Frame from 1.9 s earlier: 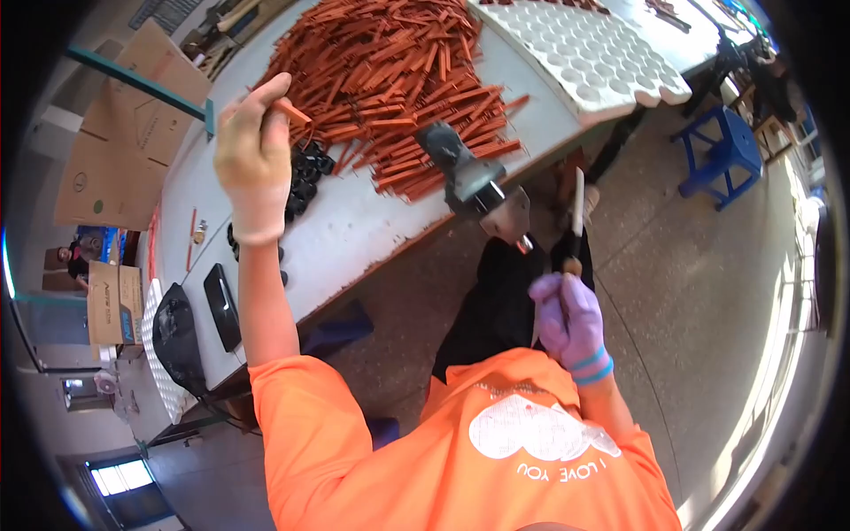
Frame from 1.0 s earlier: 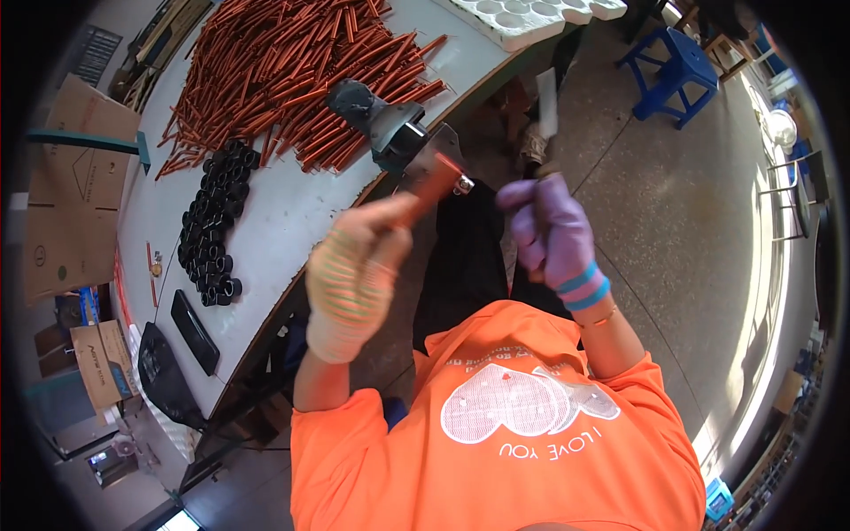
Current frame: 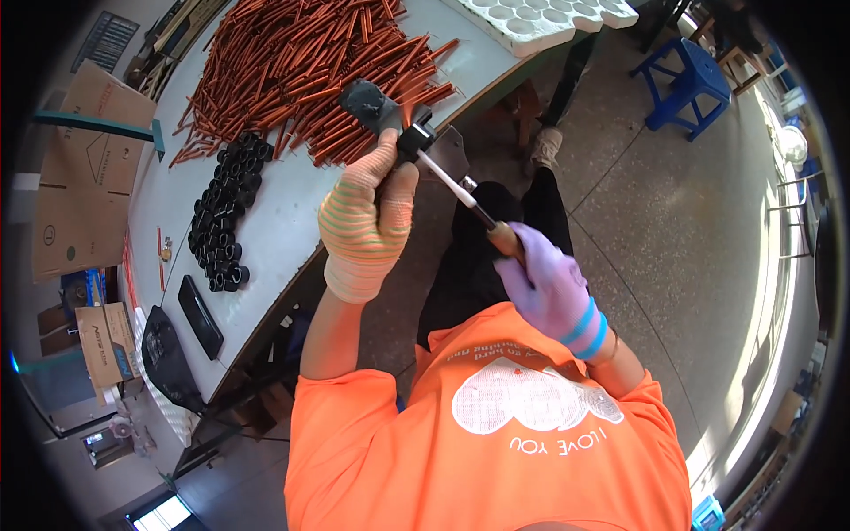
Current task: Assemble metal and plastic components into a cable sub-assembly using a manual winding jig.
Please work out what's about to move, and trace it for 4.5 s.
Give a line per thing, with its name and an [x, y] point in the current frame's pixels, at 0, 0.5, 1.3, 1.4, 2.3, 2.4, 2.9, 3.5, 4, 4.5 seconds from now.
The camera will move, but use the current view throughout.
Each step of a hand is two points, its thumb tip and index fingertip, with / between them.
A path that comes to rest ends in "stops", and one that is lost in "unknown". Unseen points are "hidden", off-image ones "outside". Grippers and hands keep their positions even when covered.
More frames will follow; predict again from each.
wooden-handled hook tool: [483, 216] [533, 219] [562, 317] [589, 248] [519, 267] [459, 180] [452, 178] [458, 190] [453, 184] [443, 175]
coiled copper wire: [409, 104] [350, 303] [509, 286] [457, 261] [385, 272] [305, 147] [305, 123] [319, 95] [334, 77] [327, 117]
left hand: [414, 180]/[398, 149] [422, 160]/[403, 154] [458, 183]/[446, 129] [448, 188]/[446, 145] [410, 170]/[391, 122] [389, 109]/[383, 82] [382, 121]/[371, 87] [373, 115]/[361, 86] [381, 120]/[362, 79] [379, 116]/[364, 71]
right hand: [504, 267]/[504, 236] [541, 262]/[513, 262] [569, 345]/[555, 350] [565, 293]/[550, 301] [526, 296]/[530, 294] [485, 220]/[502, 216] [491, 224]/[503, 224] [491, 228]/[493, 235] [482, 234]/[490, 248] [477, 221]/[475, 255]

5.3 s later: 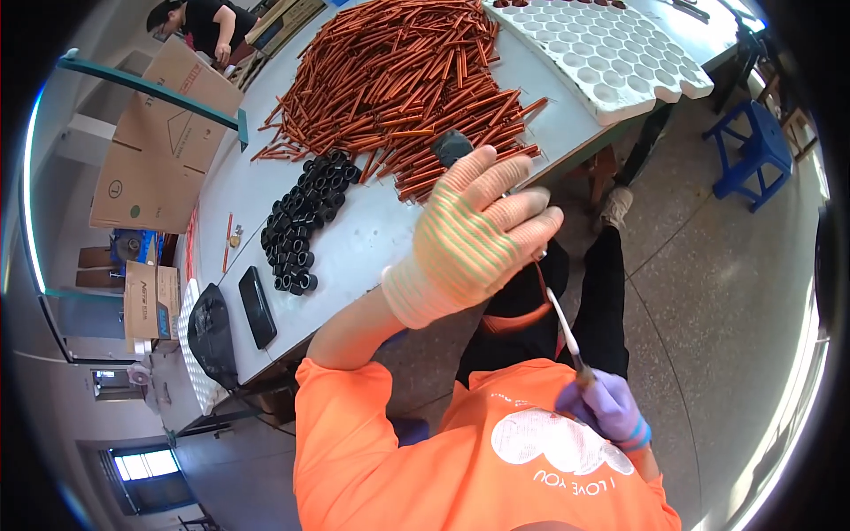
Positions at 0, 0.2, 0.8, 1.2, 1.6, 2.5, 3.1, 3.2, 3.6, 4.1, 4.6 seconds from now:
wooden-handled hook tool: [576, 357] [519, 235] [530, 277] [511, 242] [527, 293] [563, 359] [522, 266] [515, 261] [520, 258] [627, 266] [510, 264]
coiled copper wire: [529, 316] [449, 132] [456, 150] [436, 126] [506, 206] [527, 315] [480, 165] [474, 166] [483, 157] [501, 229] [487, 170]
left hand: [538, 246]/[554, 210] [482, 154]/[480, 137] [465, 151]/[466, 129] [475, 134]/[467, 96] [501, 170]/[501, 115] [529, 202]/[547, 160] [495, 142]/[497, 99] [477, 141]/[478, 100] [498, 132]/[507, 85] [529, 300]/[557, 296] [502, 115]/[519, 98]
right hand: [582, 377]/[567, 408] [541, 277]/[527, 322] [545, 298]/[535, 344] [534, 289]/[530, 343] [544, 316]/[534, 371] [572, 362]/[567, 412] [534, 296]/[514, 353] [525, 284]/[506, 341] [538, 281]/[517, 356] [620, 302]/[593, 330] [528, 292]/[503, 358]

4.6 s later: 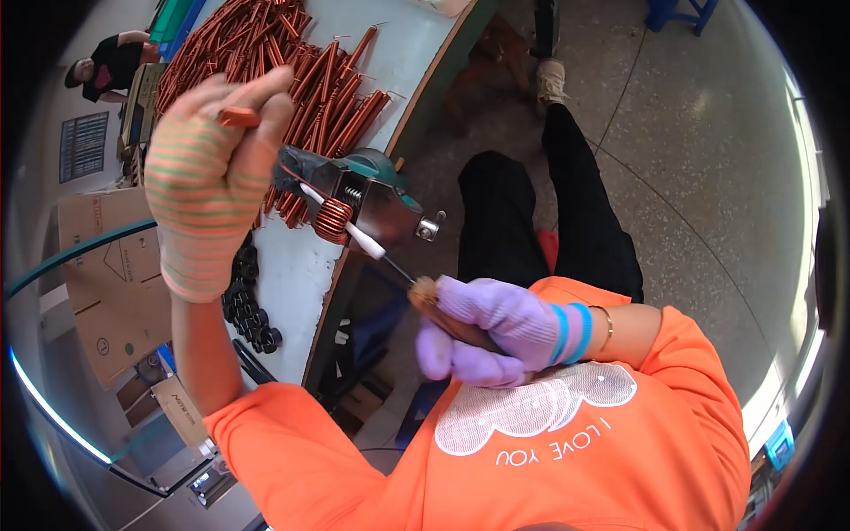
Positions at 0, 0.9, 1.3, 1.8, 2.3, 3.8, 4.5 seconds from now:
wooden-handled hook tool: [396, 267] [454, 331] [537, 319] [507, 300] [475, 282] [405, 238] [553, 321]
coiled copper wire: [303, 186] [284, 226] [382, 232] [363, 226] [342, 219] [332, 210] [366, 211]
left hand: [279, 114]/[284, 79] [270, 160]/[270, 125] [321, 191]/[317, 150] [296, 209]/[266, 149] [249, 185]/[233, 138] [297, 159]/[275, 131] [339, 208]/[298, 176]
right hand: [437, 283]/[436, 378] [488, 344]/[501, 402] [559, 337]/[567, 373] [533, 320]/[544, 368] [511, 301]/[529, 356] [462, 281]/[472, 318] [568, 342]/[573, 362]

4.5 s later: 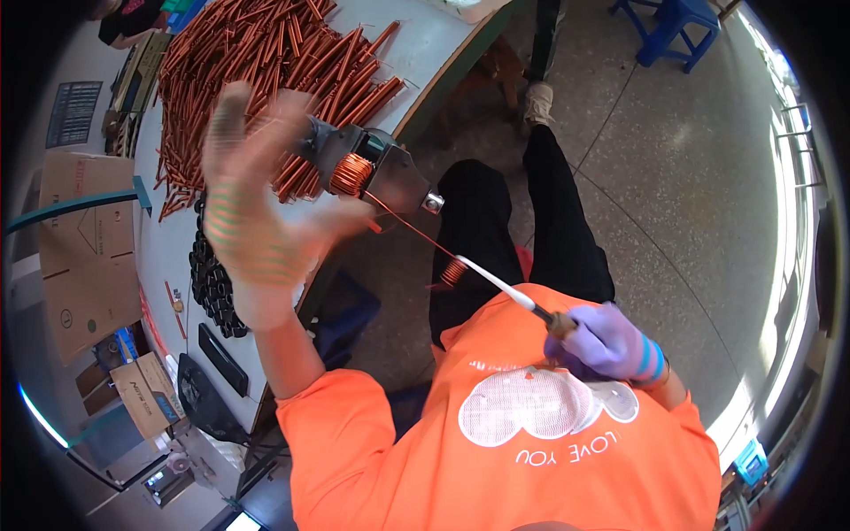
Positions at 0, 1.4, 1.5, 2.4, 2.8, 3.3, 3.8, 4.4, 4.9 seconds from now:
wooden-handled hook tool: [541, 312] [450, 227] [416, 202] [500, 266] [578, 306] [494, 246] [519, 272] [454, 217] [509, 325]
coiled copper wire: [365, 190] [352, 175] [352, 173] [361, 168] [390, 152] [361, 168] [378, 158] [366, 172] [372, 143]
left hand: [358, 167]/[324, 127] [287, 149]/[280, 146] [312, 115]/[308, 113] [295, 166]/[269, 103] [420, 196]/[415, 164] [353, 191]/[347, 159] [339, 164]/[319, 119] [329, 164]/[318, 146] [382, 187]/[411, 153]
right hand: [556, 332]/[559, 354] [489, 264]/[491, 281] [469, 240]/[477, 260] [530, 304]/[535, 309] [586, 338]/[584, 341] [511, 296]/[500, 322] [539, 315]/[539, 313] [489, 268]/[495, 272] [531, 354]/[533, 349]

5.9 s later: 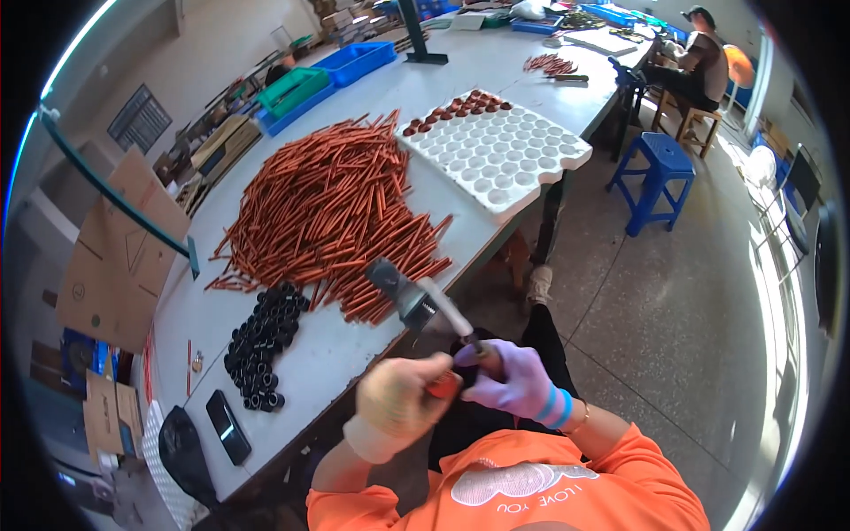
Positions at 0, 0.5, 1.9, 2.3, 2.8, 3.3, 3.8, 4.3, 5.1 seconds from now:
wooden-handled hook tool: [473, 340] [470, 393] [482, 378] [434, 470] [413, 379] [511, 310] [465, 382] [550, 423] [488, 351]
coiled copper wire: [442, 386] [446, 409] [422, 312] [399, 334] [403, 332] [409, 323] [408, 338] [492, 399] [367, 212]
black ring core: [448, 384] [450, 409] [424, 310] [416, 313] stops
metal vise screw handle: [461, 339] [461, 339] [461, 339] [461, 339] [466, 333] [472, 322] stops
left hand: [438, 395]/[444, 371] [450, 424]/[450, 389] [409, 333]/[419, 301] [397, 348]/[394, 302] [422, 334]/[391, 284] [397, 330]/[397, 303] [409, 371]/[403, 353] [415, 339]/[442, 331] [396, 199]/[426, 213]
right hand: [476, 398]/[475, 389] [472, 428]/[469, 420] [498, 393]/[510, 399] [470, 461]/[478, 451] [439, 379]/[436, 367] [505, 353]/[500, 347] [489, 399]/[494, 427] [556, 447]/[549, 451] [507, 379]/[505, 375]

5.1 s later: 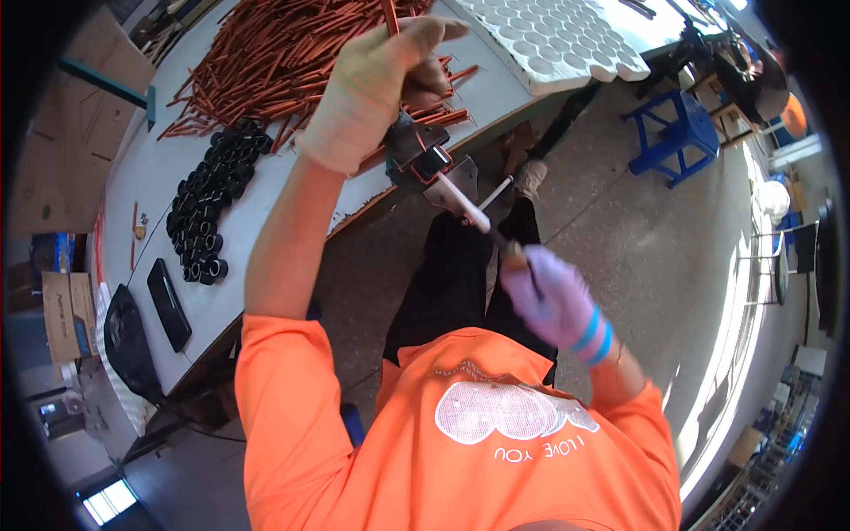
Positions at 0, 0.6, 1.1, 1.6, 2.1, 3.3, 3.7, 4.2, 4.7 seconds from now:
wooden-handled hook tool: [497, 238] [504, 262] [532, 320] [490, 261] [490, 240] [512, 313] [472, 236] [483, 227] [472, 212]
coiled copper wire: [392, 20] [318, 236] [484, 242] [349, 99] [387, 112] [441, 241] [360, 101] [389, 79] [375, 76]
left hand: [444, 9]/[472, 44] [412, 143]/[416, 113] [442, 156]/[408, 76] [376, 96]/[379, 69] [399, 105]/[367, 62] [423, 160]/[401, 92] [410, 115]/[406, 75] [408, 106]/[408, 86] [422, 112]/[405, 76]
right hand: [511, 278]/[510, 272] [504, 285]/[496, 286] [532, 351]/[528, 351] [506, 286]/[509, 284] [514, 272]/[516, 269] [527, 341]/[517, 347] [485, 275]/[484, 292] [495, 262]/[481, 284] [489, 253]/[472, 285]

